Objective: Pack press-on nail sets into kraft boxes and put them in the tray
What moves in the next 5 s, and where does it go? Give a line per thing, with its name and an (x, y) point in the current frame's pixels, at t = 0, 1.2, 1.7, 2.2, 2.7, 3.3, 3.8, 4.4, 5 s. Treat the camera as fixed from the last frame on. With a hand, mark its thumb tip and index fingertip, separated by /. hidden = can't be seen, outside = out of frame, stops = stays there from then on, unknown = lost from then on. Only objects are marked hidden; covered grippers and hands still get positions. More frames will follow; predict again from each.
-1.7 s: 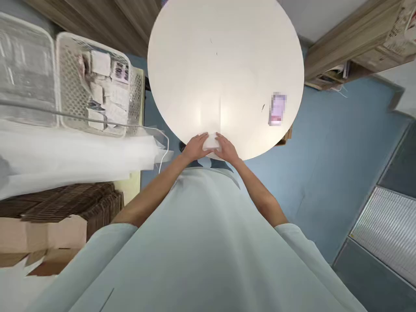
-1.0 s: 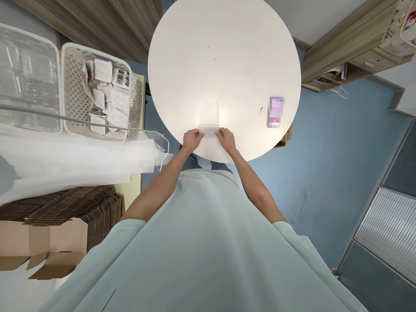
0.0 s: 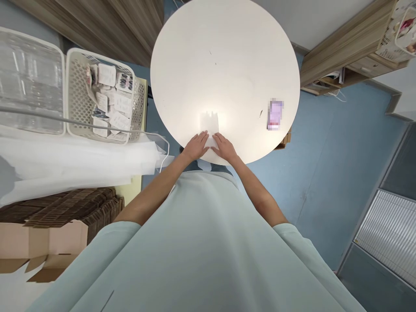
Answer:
white foam-wrapped nail set: (210, 136) (209, 134) (206, 133) (189, 131) (186, 131) stops
kraft cardboard mailer box: (40, 248) (40, 248) (40, 248) (40, 248) (40, 248) (40, 248) (40, 248) (27, 250) (31, 245)
left hand: (208, 147)/(210, 135) (204, 138)/(201, 138) (203, 142)/(202, 138) (181, 140)/(183, 132) (189, 138)/(191, 137) (173, 158)/(176, 155) (106, 194)/(111, 186) (94, 227)/(92, 220) (75, 229)/(86, 215)
right hand: (213, 146)/(210, 136) (216, 135)/(214, 127) (210, 143)/(210, 136) (190, 142)/(192, 142) (205, 142)/(206, 136) (202, 155)/(200, 150) (153, 183)/(157, 171) (62, 238)/(68, 225) (100, 229)/(99, 225)

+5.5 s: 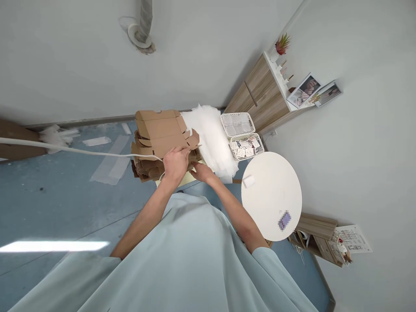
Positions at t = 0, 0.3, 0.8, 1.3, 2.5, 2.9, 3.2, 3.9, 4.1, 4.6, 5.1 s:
kraft cardboard mailer box: (166, 134) (197, 132) (280, 167) (278, 196) (265, 202) stops
left hand: (188, 151)/(193, 151) (213, 140)/(219, 140) (275, 187)/(280, 190) (268, 210)/(267, 213) unknown
right hand: (191, 171)/(189, 168) (236, 147)/(234, 147) (298, 186)/(295, 188) (284, 215)/(281, 219) (265, 207)/(271, 201) (256, 215)/(268, 205) (253, 218)/(266, 205) (257, 214)/(265, 205) stops

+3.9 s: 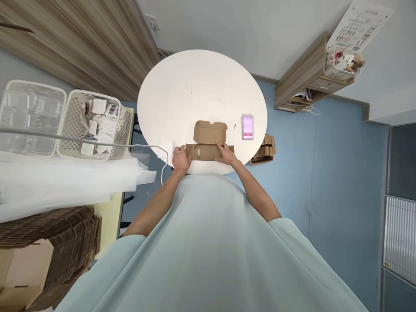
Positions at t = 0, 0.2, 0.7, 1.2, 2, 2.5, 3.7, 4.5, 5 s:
left hand: (190, 155)/(187, 148) (188, 156)/(187, 155) (200, 156)/(198, 154) (198, 157)/(196, 157) (198, 157)/(197, 156) (198, 157)/(197, 156) (198, 159)/(198, 158) (170, 150)/(160, 147) (172, 151)/(164, 148)
right hand: (216, 160)/(215, 142) (216, 160)/(215, 142) (215, 162)/(215, 142) (215, 162)/(215, 142) (231, 155)/(231, 157) (228, 151)/(228, 153) (223, 153)/(223, 154) (218, 151)/(220, 156) (212, 152)/(213, 157)

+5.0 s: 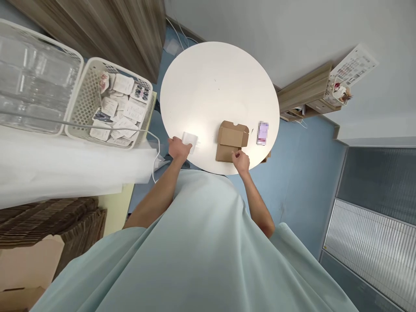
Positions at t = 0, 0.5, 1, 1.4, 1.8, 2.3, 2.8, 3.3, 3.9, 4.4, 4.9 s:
white foam-wrapped nail set: (189, 141) (217, 147) (249, 153) (242, 154) (244, 154) (250, 155) (260, 155) (260, 155) (260, 155) hidden hidden
left hand: (190, 145)/(182, 141) (207, 145)/(201, 144) (232, 151)/(225, 149) (224, 153)/(220, 151) (224, 154)/(221, 150) (224, 152)/(222, 149) (225, 136)/(213, 123) (227, 134)/(218, 117) (222, 148)/(216, 132) (218, 155)/(215, 139) (216, 157)/(216, 147)
right hand: (233, 152)/(233, 158) (233, 149)/(233, 151) (237, 150)/(238, 146) (231, 153)/(230, 149) (231, 153)/(229, 150) (232, 153)/(231, 153) (242, 137)/(245, 133) (244, 133)/(248, 127) (239, 149)/(243, 139) (236, 157)/(237, 147) (241, 159)/(239, 151)

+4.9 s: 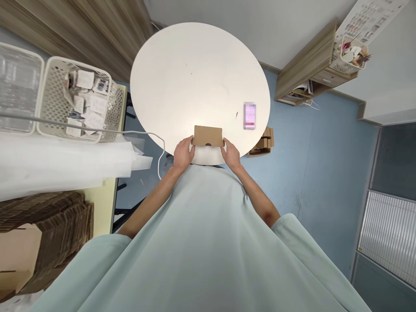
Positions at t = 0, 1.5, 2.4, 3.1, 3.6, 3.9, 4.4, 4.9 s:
kraft cardboard mailer box: (208, 136) (207, 142) (211, 145) (212, 146) (211, 150) (212, 153) (222, 164) (254, 186)
left hand: (194, 146)/(194, 136) (195, 154)/(196, 147) (199, 146)/(197, 140) (201, 148)/(197, 142) (200, 154)/(196, 149) (205, 163)/(201, 156) (210, 170)/(211, 163) (242, 187)/(243, 180)
right hand: (223, 147)/(221, 138) (221, 152)/(220, 147) (225, 145)/(225, 141) (223, 146)/(223, 142) (223, 152)/(223, 148) (225, 160)/(225, 158) (231, 173)/(234, 173) (261, 200)/(260, 196)

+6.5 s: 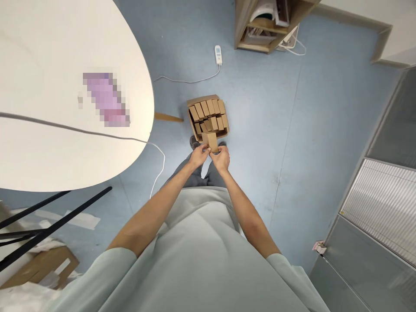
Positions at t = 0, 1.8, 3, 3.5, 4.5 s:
kraft cardboard mailer box: (213, 142) (208, 120) hidden hidden hidden
left hand: (211, 148)/(211, 147) (209, 138)/(212, 141) (79, 222)/(91, 207) outside outside
right hand: (210, 150)/(216, 149) (216, 138)/(214, 137) (119, 200)/(137, 186) outside outside

